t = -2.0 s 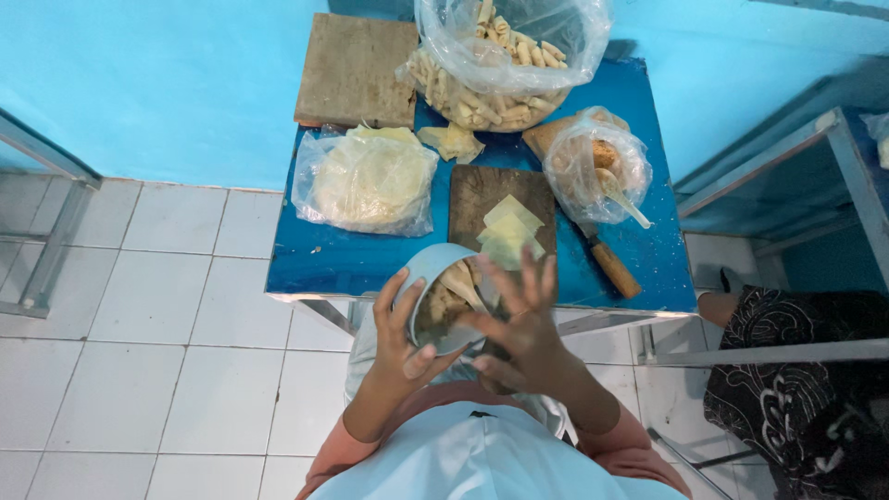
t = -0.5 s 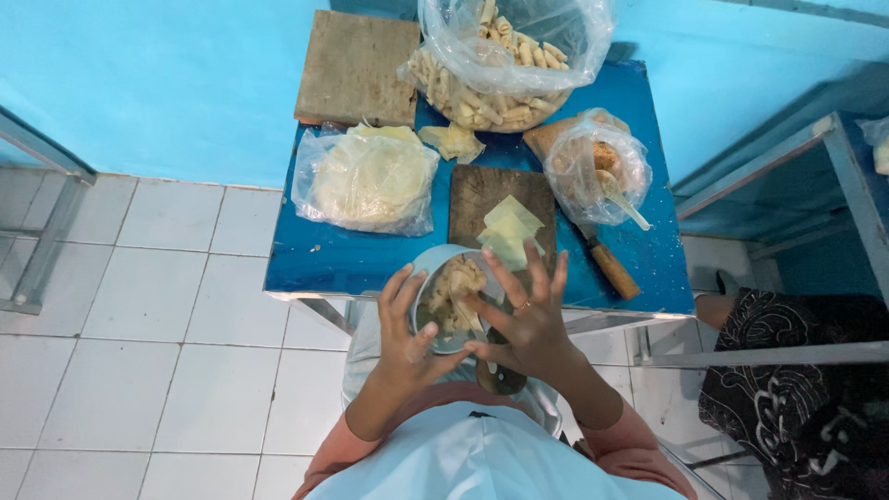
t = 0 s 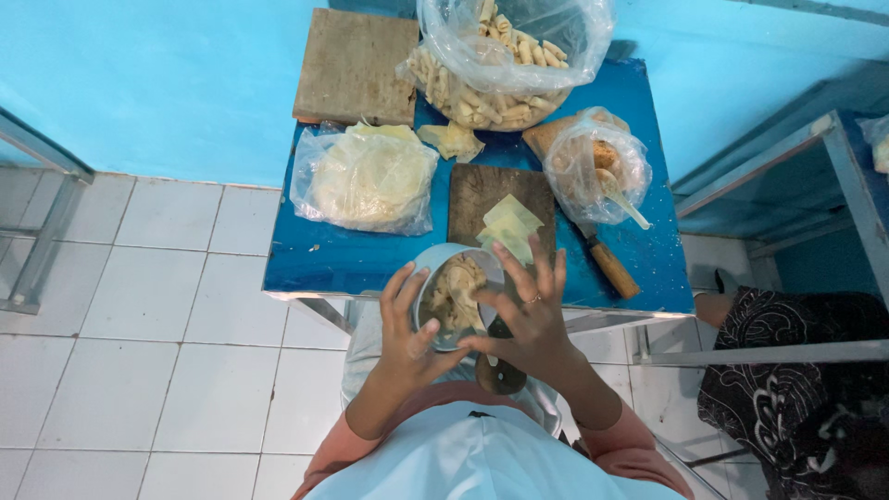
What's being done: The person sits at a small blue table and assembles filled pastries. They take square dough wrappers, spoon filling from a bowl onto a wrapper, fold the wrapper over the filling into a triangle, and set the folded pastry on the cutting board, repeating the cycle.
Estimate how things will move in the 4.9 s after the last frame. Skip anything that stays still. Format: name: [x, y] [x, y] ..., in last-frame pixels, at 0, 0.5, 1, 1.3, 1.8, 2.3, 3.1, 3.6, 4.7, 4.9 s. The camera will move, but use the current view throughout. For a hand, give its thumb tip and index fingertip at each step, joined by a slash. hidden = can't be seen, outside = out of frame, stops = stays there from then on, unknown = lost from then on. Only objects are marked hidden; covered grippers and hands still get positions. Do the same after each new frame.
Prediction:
light blue bowl of paste: [454, 294] [457, 293] [449, 292] [448, 293] [450, 297] [451, 295] [419, 265] [381, 258] stops
left hand: [475, 338]/[436, 321] [480, 335]/[427, 320] [473, 336]/[420, 318] [472, 340]/[431, 330] [472, 341]/[439, 345] [471, 335]/[440, 347] [444, 302]/[379, 264] [398, 308]/[324, 239] [509, 298]/[492, 263] [506, 290]/[494, 256]
right hand: [458, 339]/[479, 301] [465, 330]/[473, 289] [468, 361]/[447, 341] [459, 372]/[442, 343] [463, 370]/[451, 344] [477, 362]/[462, 346] [563, 314]/[510, 307] [536, 261]/[511, 238] [529, 255]/[504, 241] [544, 251]/[515, 227]

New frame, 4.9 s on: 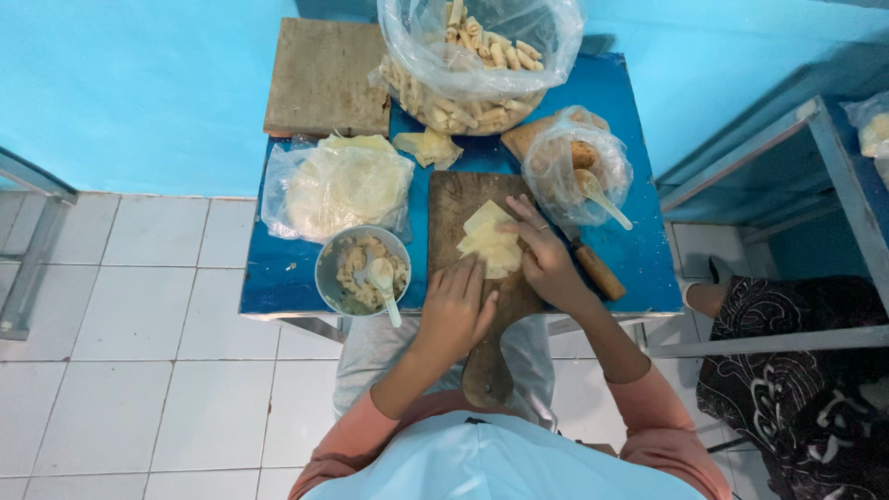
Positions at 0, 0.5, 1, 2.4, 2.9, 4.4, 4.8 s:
translucent plastic filling spoon: [604, 201] [604, 201] [604, 201] [596, 175] [606, 182] [500, 265] [613, 194]
left hand: [495, 295]/[481, 261] [490, 282]/[480, 250] [490, 282]/[481, 250] [473, 264]/[462, 243] [461, 277]/[454, 239] [459, 268]/[443, 231] [476, 269]/[467, 229]
right hand: [532, 253]/[501, 230] [518, 239]/[508, 223] [524, 240]/[500, 199] [597, 179]/[610, 151] [638, 177]/[663, 150] [533, 281]/[532, 276] [628, 215]/[655, 187]

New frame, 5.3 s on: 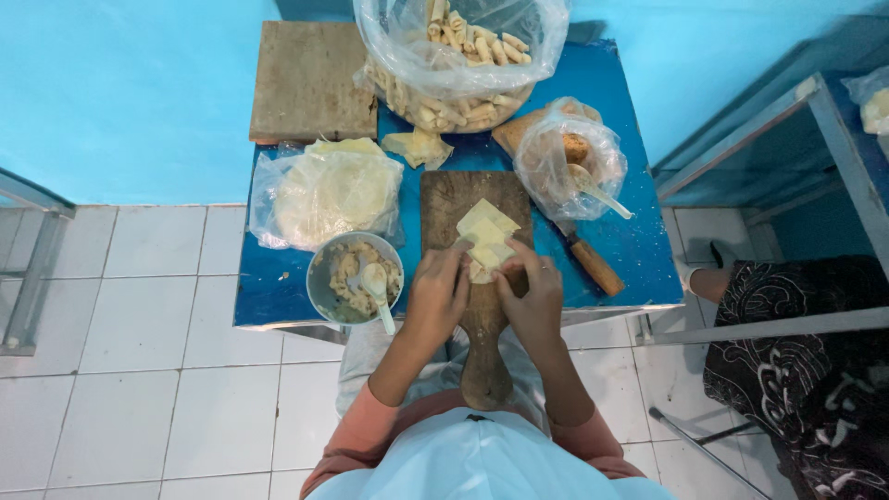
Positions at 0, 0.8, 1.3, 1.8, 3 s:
left hand: [465, 271]/[469, 246] [470, 273]/[471, 251] [472, 275]/[473, 265] [470, 292]/[474, 265] [469, 268]/[470, 262]
right hand: [496, 275]/[509, 242] [481, 272]/[492, 240] [490, 280]/[508, 240] [484, 286]/[488, 259] [486, 268]/[479, 239]

